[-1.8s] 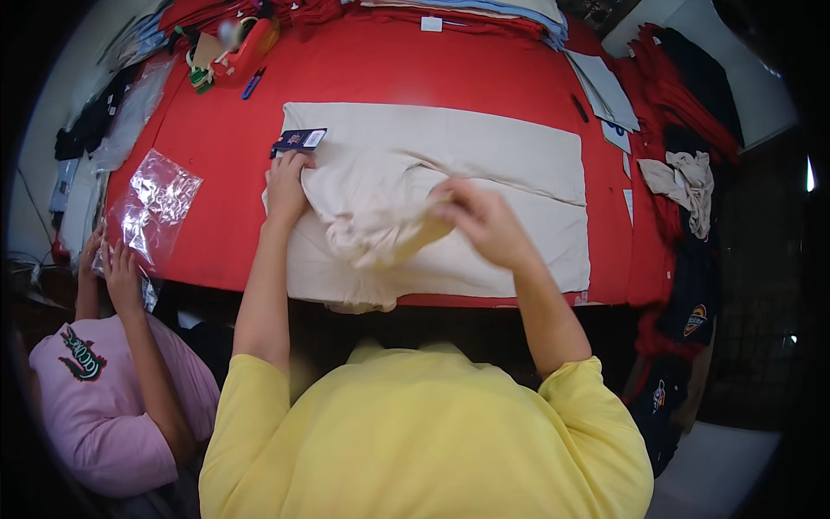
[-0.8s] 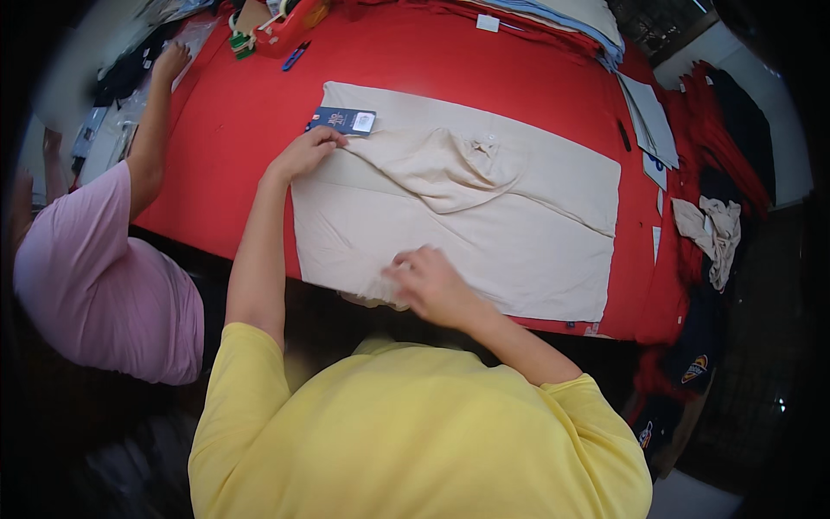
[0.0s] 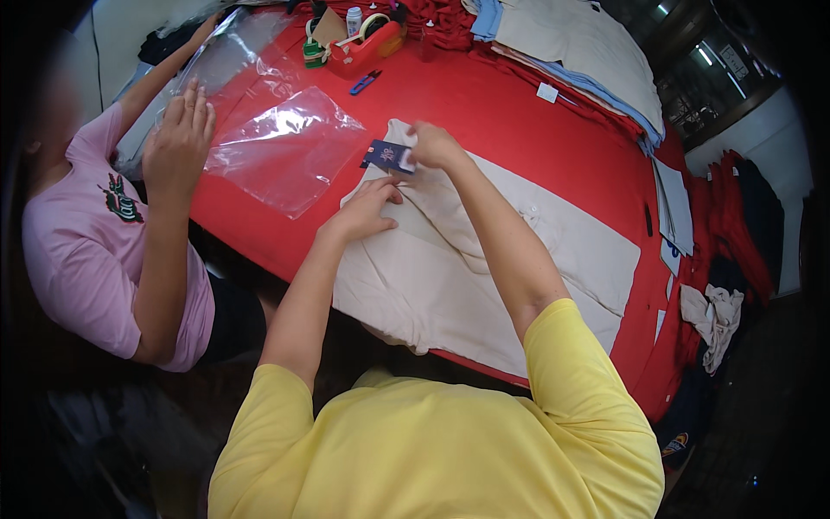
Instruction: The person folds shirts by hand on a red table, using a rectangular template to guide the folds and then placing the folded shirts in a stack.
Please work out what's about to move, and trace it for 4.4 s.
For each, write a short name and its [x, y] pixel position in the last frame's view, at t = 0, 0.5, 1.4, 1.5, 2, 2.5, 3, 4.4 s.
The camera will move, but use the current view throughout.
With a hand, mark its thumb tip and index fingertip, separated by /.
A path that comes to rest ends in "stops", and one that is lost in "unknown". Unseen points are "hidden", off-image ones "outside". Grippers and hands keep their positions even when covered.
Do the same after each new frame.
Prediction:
cream long-sleeved shirt with hang tag: [473, 266] [477, 257] [514, 231] [515, 232] [514, 234] [482, 213] [474, 206] [470, 203]
left hand: [389, 225]/[396, 204] [384, 202]/[389, 196] [384, 174]/[371, 166] [382, 169]/[368, 168] [374, 163]/[358, 164] [385, 167]/[370, 166] [372, 155]/[369, 159] [409, 174]/[407, 149]
right hand: [406, 153]/[410, 129] [408, 356]/[400, 349] [589, 338]/[593, 333] [629, 305]/[627, 303] [593, 274]/[615, 264] [591, 256]/[610, 239] [416, 227]/[417, 188] [473, 121]/[462, 106]

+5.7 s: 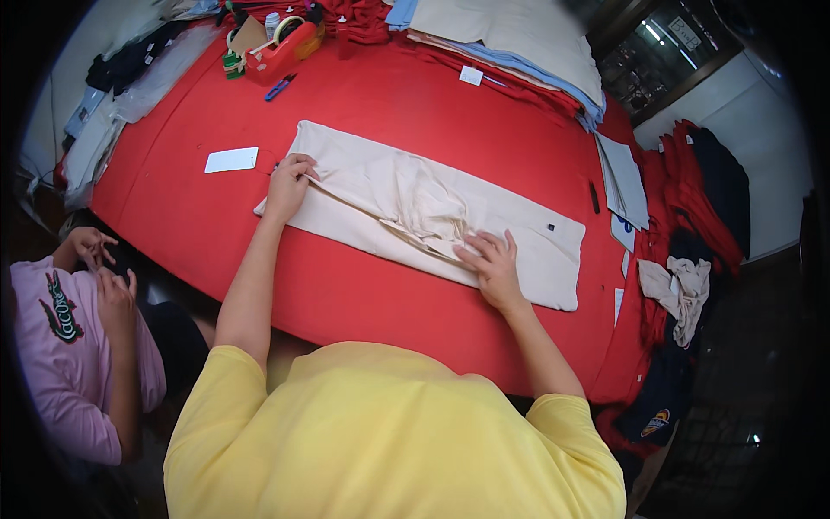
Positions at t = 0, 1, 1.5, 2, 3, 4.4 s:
cream long-sleeved shirt with hang tag: [418, 214] [413, 209] [412, 212] [408, 212] [410, 209] [350, 196]
left hand: [302, 177]/[311, 176] [458, 213]/[453, 204] [451, 212]/[446, 196] [431, 211]/[439, 191] [514, 189]/[501, 181] [298, 170]/[281, 175]
right hand: [479, 261]/[463, 250] [471, 245]/[472, 228] [488, 246]/[483, 238] [500, 249]/[506, 245] [496, 245]/[488, 226] [410, 201]/[406, 194]

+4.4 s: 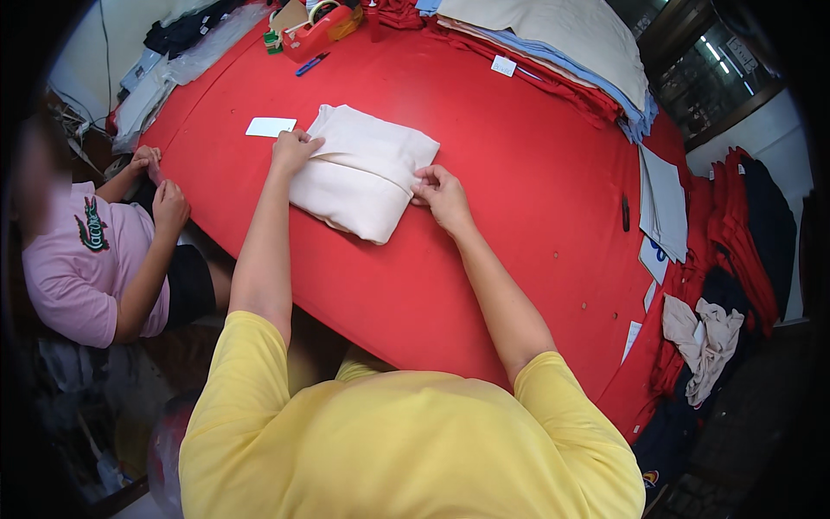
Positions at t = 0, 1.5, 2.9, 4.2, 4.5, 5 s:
cream long-sleeved shirt with hang tag: [363, 171] [446, 205] [438, 228] [436, 227] stops
left hand: [321, 141]/[307, 145] [374, 219]/[363, 209] [366, 256]/[365, 238] [368, 250]/[362, 246] [369, 259]/[359, 255] [364, 250]/[350, 254]
right hand: [416, 183]/[415, 177] [390, 253]/[404, 217] [474, 298]/[478, 296] [465, 292]/[465, 305] stops

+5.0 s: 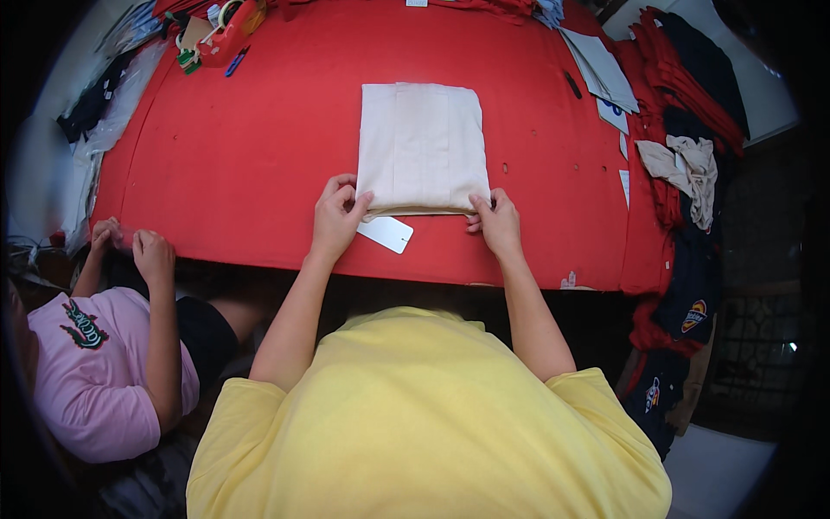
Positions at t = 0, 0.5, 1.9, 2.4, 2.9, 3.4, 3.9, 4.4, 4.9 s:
cream long-sleeved shirt with hang tag: [421, 148] [421, 148] [418, 133] [420, 138] [421, 140] [401, 159] [387, 198] [329, 173] [172, 152]
left hand: [368, 193]/[355, 205] [376, 199]/[358, 189] [428, 203]/[450, 183] [356, 167]/[338, 165] [368, 182]/[352, 180] [305, 111]/[308, 105] [330, 134]/[333, 128] [255, 136]/[259, 133] [142, 113]/[141, 113]
right hand: [474, 194]/[479, 206] [472, 195]/[482, 199] [432, 105]/[454, 80] [479, 189]/[494, 187] [480, 184]/[485, 186] [518, 113]/[505, 114] [436, 121]/[435, 123] [388, 89]/[384, 95] [206, 100]/[209, 104]

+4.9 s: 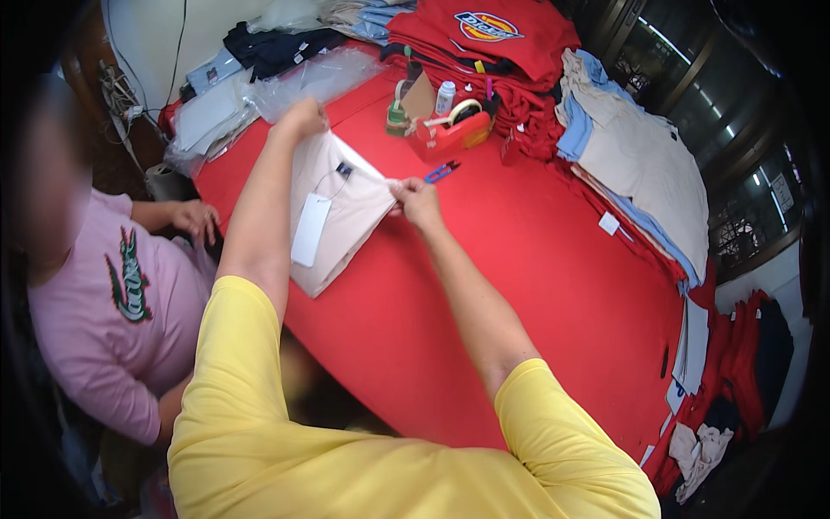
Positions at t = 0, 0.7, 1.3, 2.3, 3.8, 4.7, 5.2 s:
cream long-sleeved shirt with hang tag: [332, 210] [272, 223] stops
cream long-sleeved shirt with hang tag: [642, 162] [651, 175] [637, 247] [496, 386] [350, 459] [424, 498] [557, 360]
left hand: [324, 131]/[322, 127] [563, 232]/[566, 222] outside [535, 302]/[519, 293] [225, 412]/[222, 394] [217, 423]/[220, 396] [625, 184]/[615, 165]
right hand: [392, 186]/[392, 189] [593, 174]/[603, 167] [605, 309]/[604, 306] [576, 377]/[573, 364] [440, 497]/[438, 490] outside [715, 375]/[712, 369]

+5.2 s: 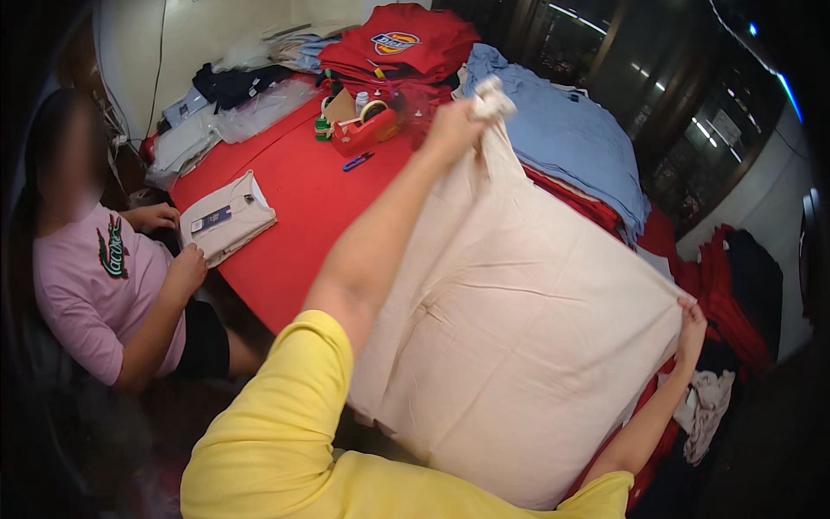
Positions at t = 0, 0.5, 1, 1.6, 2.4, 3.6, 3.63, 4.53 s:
cream long-sleeved shirt with hang tag: [506, 331] [469, 343] [468, 347] [461, 347] [476, 325] [485, 322] [485, 320] [477, 341]
left hand: [485, 121]/[477, 111] [401, 236]/[384, 215] [282, 327]/[260, 304] [358, 287]/[349, 284] [458, 196]/[452, 175] [418, 211]/[413, 195] [413, 218]/[409, 200] [322, 326]/[317, 312]
right hand: [680, 304]/[675, 299] [571, 348]/[583, 332] [570, 346]/[584, 332] [591, 396]/[597, 390] [577, 280]/[594, 271] [587, 333]/[605, 321] [584, 342]/[603, 329] [560, 460]/[574, 460]

